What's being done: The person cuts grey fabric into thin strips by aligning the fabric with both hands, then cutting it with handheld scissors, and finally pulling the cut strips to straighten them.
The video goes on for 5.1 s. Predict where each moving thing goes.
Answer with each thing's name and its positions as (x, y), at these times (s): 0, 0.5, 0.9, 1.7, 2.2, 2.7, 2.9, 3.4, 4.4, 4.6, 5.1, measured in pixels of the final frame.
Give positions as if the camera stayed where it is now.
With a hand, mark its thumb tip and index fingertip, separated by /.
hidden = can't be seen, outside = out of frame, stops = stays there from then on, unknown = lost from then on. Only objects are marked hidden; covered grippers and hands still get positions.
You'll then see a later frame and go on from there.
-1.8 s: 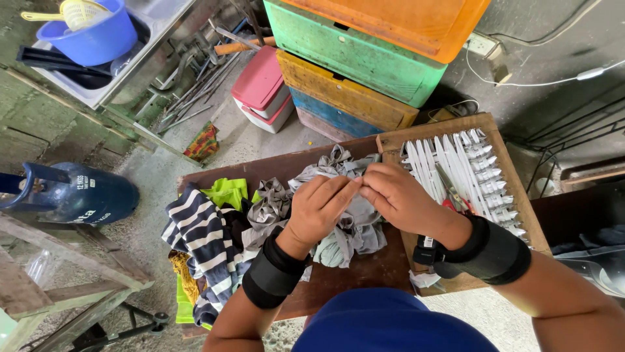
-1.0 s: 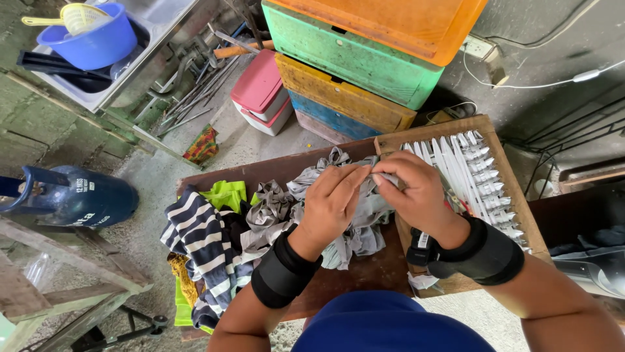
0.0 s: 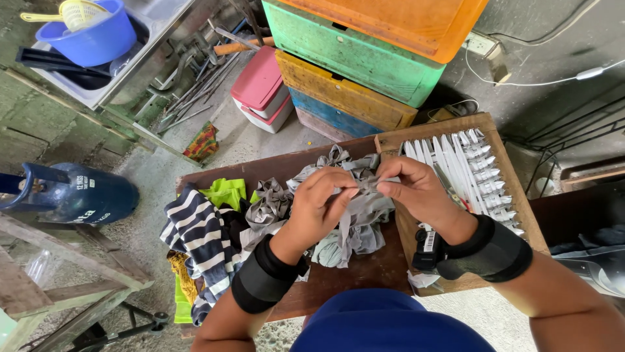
grey fabric strip: (366, 186) (364, 209) (378, 215) (383, 220) (395, 211) (380, 203) (376, 205) (374, 203) (382, 202) (383, 195) (381, 194)
large amber-handled scissors: (453, 196) (453, 196) (453, 196) (453, 196) (453, 196) (464, 196) (464, 199) (504, 184) (398, 159) (408, 157) (398, 156)
left hand: (357, 192)/(353, 185) (349, 206)/(340, 197) (353, 238)/(323, 234) (356, 227)/(356, 225) (380, 212)/(383, 212) (374, 206)/(370, 201) (367, 203)/(365, 193) (362, 211)/(372, 194) (369, 217)/(372, 201) (368, 211)/(378, 206) (376, 205)/(388, 181)
right hand: (382, 188)/(383, 185) (385, 215)/(392, 209) (407, 238)/(432, 230) (407, 220)/(404, 212) (414, 220)/(408, 210) (466, 230)/(471, 211) (469, 232)/(475, 204) (495, 215)/(495, 199) (393, 192)/(391, 162) (395, 197)/(394, 164) (389, 194)/(391, 161)

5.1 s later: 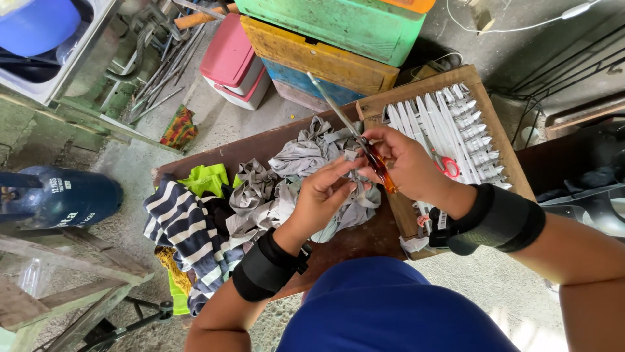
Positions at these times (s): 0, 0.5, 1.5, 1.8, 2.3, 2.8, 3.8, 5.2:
grey fabric strip: (355, 174) (352, 177) (326, 197) (335, 207) (338, 209) (344, 206) (336, 215) (354, 176)
large amber-handled scissors: (358, 138) (363, 140) (398, 192) (388, 201) (383, 203) (380, 202) (379, 212) (366, 125)
left hand: (352, 186)/(360, 160) (349, 189)/(343, 174) (320, 203)/(331, 175) (327, 211)/(340, 182) (331, 219)/(343, 188) (335, 216)/(346, 184) (322, 217)/(334, 182) (335, 191)/(343, 171)
right hand: (364, 173)/(363, 139) (366, 172)/(367, 136) (417, 223)/(401, 186) (412, 230)/(391, 198) (413, 234)/(388, 201) (407, 235)/(383, 198) (400, 238)/(383, 209) (365, 164)/(368, 124)

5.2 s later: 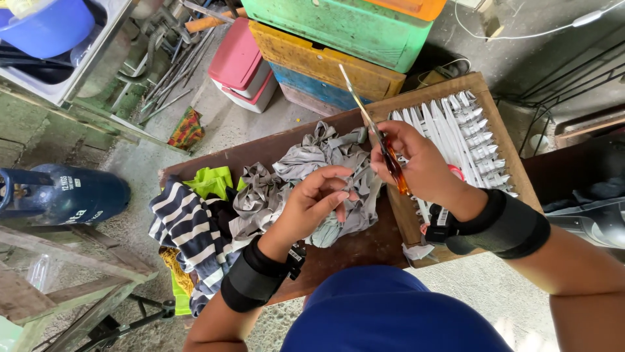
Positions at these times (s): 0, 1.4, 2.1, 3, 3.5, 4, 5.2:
grey fabric strip: (361, 180) (357, 178) (349, 187) (352, 192) (329, 190) (327, 198) (327, 206)
large amber-handled scissors: (375, 130) (359, 149) (345, 170) (342, 161) (377, 176) (369, 182) (370, 206)
left hand: (343, 194)/(351, 175) (345, 191)/(352, 179) (335, 188)/(338, 178) (345, 193)/(351, 186) (320, 189)/(321, 184) (320, 193)/(320, 187) (316, 201)/(324, 194)
right hand: (373, 168)/(377, 129) (372, 184)/(368, 146) (359, 188)/(354, 153) (354, 187)/(351, 155) (387, 208)/(378, 166) (380, 211)/(374, 174) (392, 238)/(375, 207)

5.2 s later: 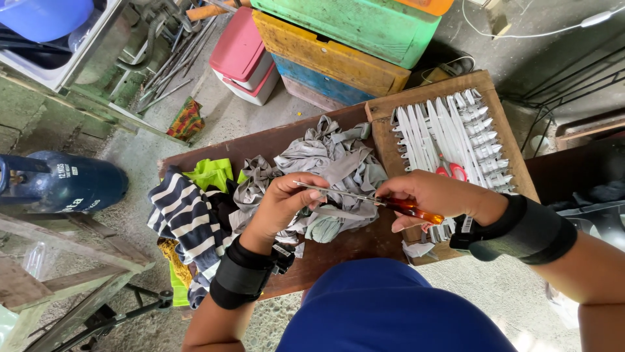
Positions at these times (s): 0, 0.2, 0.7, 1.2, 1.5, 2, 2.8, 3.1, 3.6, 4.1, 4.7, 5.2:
grey fabric strip: (330, 198) (330, 197) (312, 186) (359, 184) (347, 169) (390, 150) (369, 168) (403, 168) (418, 171) (393, 167) (382, 159) (325, 178)
large amber-handled scissors: (373, 199) (369, 197) (431, 126) (378, 146) (348, 142) (557, 74) (399, 121) (529, 86) (580, 94) (505, 110) (503, 107) (407, 166)
left hand: (319, 194)/(327, 186) (320, 193)/(327, 185) (296, 174)/(298, 162) (336, 194)/(343, 177) (333, 188)/(336, 170) (268, 214)/(272, 220) (327, 199)/(336, 185) (311, 219)/(316, 202) (313, 226)/(316, 207) (298, 194)/(297, 185) (278, 175)/(277, 172) (311, 174)/(315, 173)
right hand: (395, 232)/(378, 201) (389, 233)/(374, 197) (431, 168)/(437, 132) (386, 176)/(380, 144) (372, 170)/(362, 136) (522, 96)/(543, 71) (411, 152)/(409, 122) (506, 124)/(527, 100) (550, 130)/(566, 114) (496, 144)/(511, 121) (493, 148)/(505, 123) (438, 190)/(423, 157)

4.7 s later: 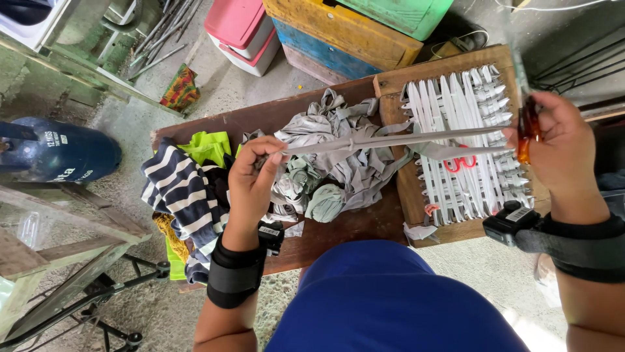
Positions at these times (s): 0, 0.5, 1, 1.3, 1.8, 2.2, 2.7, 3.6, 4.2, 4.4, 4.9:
grey fabric strip: (391, 141) (329, 159) (327, 165) (328, 167) (329, 167) (332, 172) (330, 172) (359, 161) (365, 175) stops
large amber-handled scissors: (523, 88) (416, 149) (390, 156) (385, 157) (384, 159) (389, 164) (381, 164) (401, 128) (372, 140) (370, 135) (375, 147)
left hand: (279, 154)/(278, 151) (315, 155)/(318, 153) (319, 158)/(323, 149) (322, 159)/(320, 154) (324, 160)/(320, 158) (327, 165)/(324, 161) (324, 165)/(320, 163) (341, 175)/(343, 164) (359, 191)/(359, 156) (361, 190)/(366, 158) (356, 179)/(360, 168)
right hand: (508, 132)/(523, 106) (447, 175)/(434, 140) (407, 183)/(400, 146) (400, 181)/(394, 147) (403, 183)/(396, 150) (404, 191)/(395, 155) (395, 196)/(390, 156) (406, 173)/(405, 137) (385, 179)/(380, 141) (382, 182)/(378, 138) (385, 168)/(389, 134)

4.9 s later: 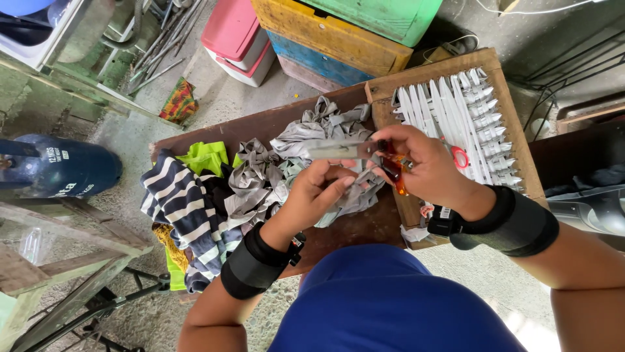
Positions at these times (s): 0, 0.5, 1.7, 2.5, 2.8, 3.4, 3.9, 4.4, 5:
grey fabric strip: (359, 176) (363, 170) (340, 182) (307, 194) (285, 186) (351, 177) (359, 173) (356, 167) (344, 198)
large amber-handled scissors: (365, 151) (366, 130) (388, 186) (376, 173) (380, 161) (347, 154) (362, 162) (365, 144) (398, 189)
left hand: (349, 183)/(352, 171) (356, 191)/(366, 181) (334, 192)/(341, 164) (295, 172)/(291, 143) (255, 176)/(233, 157) (322, 156)/(351, 124) (343, 164)/(362, 133) (350, 191)/(362, 183) (336, 207)/(353, 183)
right hand: (376, 171)/(378, 137) (378, 164)/(378, 124) (415, 216)/(392, 180) (393, 211)/(380, 171) (395, 197)/(390, 163) (364, 190)/(358, 149) (374, 181)/(366, 152) (379, 175)/(374, 137) (422, 216)/(403, 180)

